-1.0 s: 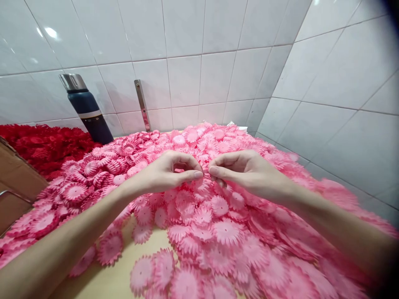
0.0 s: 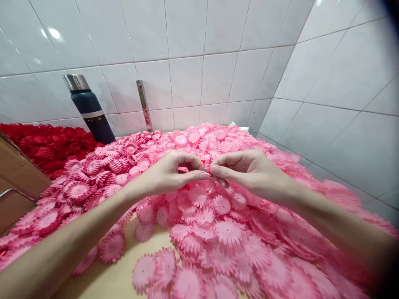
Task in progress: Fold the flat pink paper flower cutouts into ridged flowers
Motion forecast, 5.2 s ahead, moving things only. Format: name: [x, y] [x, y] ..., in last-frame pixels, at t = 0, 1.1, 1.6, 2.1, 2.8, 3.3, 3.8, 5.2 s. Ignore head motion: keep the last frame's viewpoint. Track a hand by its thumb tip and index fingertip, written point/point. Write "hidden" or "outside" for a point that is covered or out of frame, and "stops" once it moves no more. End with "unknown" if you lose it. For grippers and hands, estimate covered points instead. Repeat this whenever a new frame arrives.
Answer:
stack of pink flower cutouts: [209, 174] [192, 167] [209, 174] [200, 174] [207, 175] [196, 176] [208, 174] [207, 173]
left hand: [211, 176]/[206, 180] [193, 169]/[191, 174] [209, 178]/[207, 181] [197, 178]/[195, 182] [210, 178]/[203, 183] [198, 183]/[191, 188] [212, 179]/[205, 183] [207, 177]/[201, 181]
right hand: [211, 172]/[213, 181] [220, 157]/[225, 167] [210, 174]/[213, 181] [231, 145]/[235, 157] [209, 174]/[212, 183] [235, 140]/[238, 152] [209, 174]/[212, 182] [219, 170]/[222, 175]

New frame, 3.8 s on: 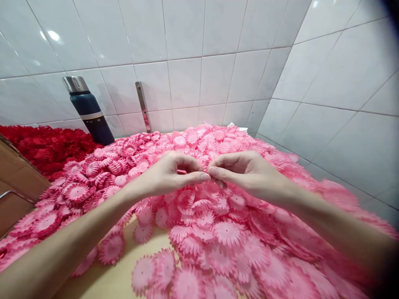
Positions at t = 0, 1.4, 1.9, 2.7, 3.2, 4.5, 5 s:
right hand: [208, 174]/[211, 182] [218, 170]/[221, 175] [217, 167]/[221, 172] [211, 184]/[211, 184] [212, 183]/[210, 187] [212, 182]/[211, 184] [213, 177]/[215, 182]

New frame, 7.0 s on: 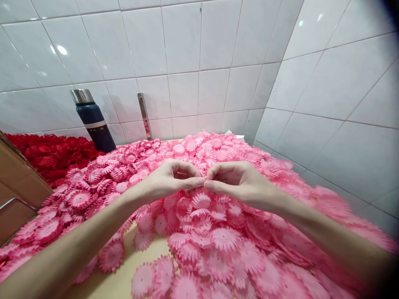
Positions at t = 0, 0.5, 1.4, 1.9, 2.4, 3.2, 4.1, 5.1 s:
stack of pink flower cutouts: [205, 179] [197, 175] [201, 175] [191, 170] [192, 172] [191, 171] [185, 169] [191, 165]
left hand: [208, 184]/[202, 189] [200, 178]/[196, 183] [205, 179]/[200, 183] [194, 174]/[189, 178] [194, 173]/[192, 178] [194, 173]/[190, 182] [184, 169]/[181, 172] [195, 168]/[187, 179]
right hand: [206, 189]/[207, 188] [219, 165]/[220, 170] [201, 176]/[203, 182] [194, 173]/[197, 177] [194, 176]/[196, 179] [194, 175]/[197, 179] [205, 156]/[210, 162] [196, 162]/[198, 167]

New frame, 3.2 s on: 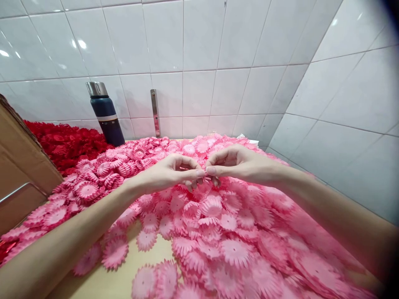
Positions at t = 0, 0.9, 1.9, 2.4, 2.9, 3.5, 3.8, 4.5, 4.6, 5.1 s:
stack of pink flower cutouts: [204, 174] [197, 171] [205, 167] [207, 166] [204, 169] [205, 170] [204, 168] [201, 169] [201, 169] hidden
left hand: [208, 176]/[202, 186] [196, 171]/[193, 173] [210, 171]/[199, 182] [207, 169]/[199, 182] [207, 171]/[198, 181] [209, 176]/[201, 187] [203, 171]/[198, 181] [201, 175]/[196, 182] [203, 176]/[197, 184] [196, 166]/[197, 161]
right hand: [208, 178]/[209, 182] [221, 159]/[226, 166] [211, 165]/[212, 170] [232, 140]/[237, 143] [209, 175]/[207, 175] [206, 174]/[207, 176] [211, 166]/[217, 171] [206, 174]/[213, 175] [204, 173]/[212, 176] [207, 188]/[202, 178]

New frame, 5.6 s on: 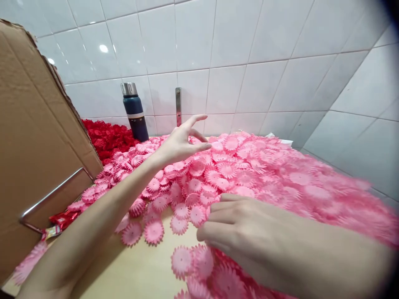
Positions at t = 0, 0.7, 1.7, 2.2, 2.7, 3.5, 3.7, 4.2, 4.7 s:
stack of pink flower cutouts: hidden [180, 191] [222, 143] [213, 172] [205, 178] [205, 185] stops
left hand: [212, 146]/[209, 118] [209, 135]/[209, 136] [225, 150]/[225, 140] [217, 184]/[210, 171] [206, 187]/[202, 180] [202, 182]/[199, 181] [205, 183]/[201, 177] [210, 188]/[209, 184] [205, 187]/[204, 187]
right hand: [222, 236]/[217, 254] [190, 199]/[179, 199] [224, 150]/[222, 146] [218, 178]/[211, 169] [217, 188]/[209, 178] [212, 188]/[207, 180] [212, 187]/[206, 180] [212, 186]/[206, 182] [213, 189]/[216, 179]

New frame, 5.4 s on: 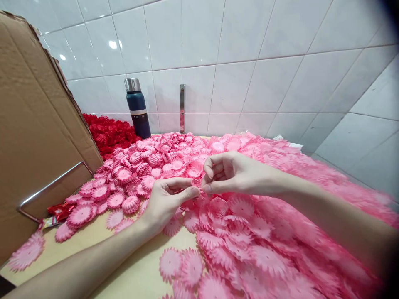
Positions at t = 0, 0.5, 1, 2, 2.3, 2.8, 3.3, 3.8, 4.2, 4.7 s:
stack of pink flower cutouts: [200, 189] [200, 187] [198, 184] [202, 188] [200, 185] [192, 184] [200, 188] [200, 191] [200, 185] [199, 186]
left hand: [200, 190]/[196, 188] [201, 189]/[199, 189] [201, 189]/[198, 195] [204, 195]/[203, 186] [202, 193]/[198, 188] [196, 190]/[191, 189] [202, 195]/[199, 186] [205, 199]/[201, 187] [198, 188]/[195, 177] [200, 194]/[195, 178]
right hand: [205, 196]/[213, 182] [207, 190]/[215, 180] [214, 182]/[209, 181] [209, 198]/[218, 182] [211, 189]/[220, 180] [226, 163]/[228, 161] [210, 194]/[209, 187] [229, 159]/[228, 156] [213, 186]/[210, 186] [208, 191]/[212, 183]

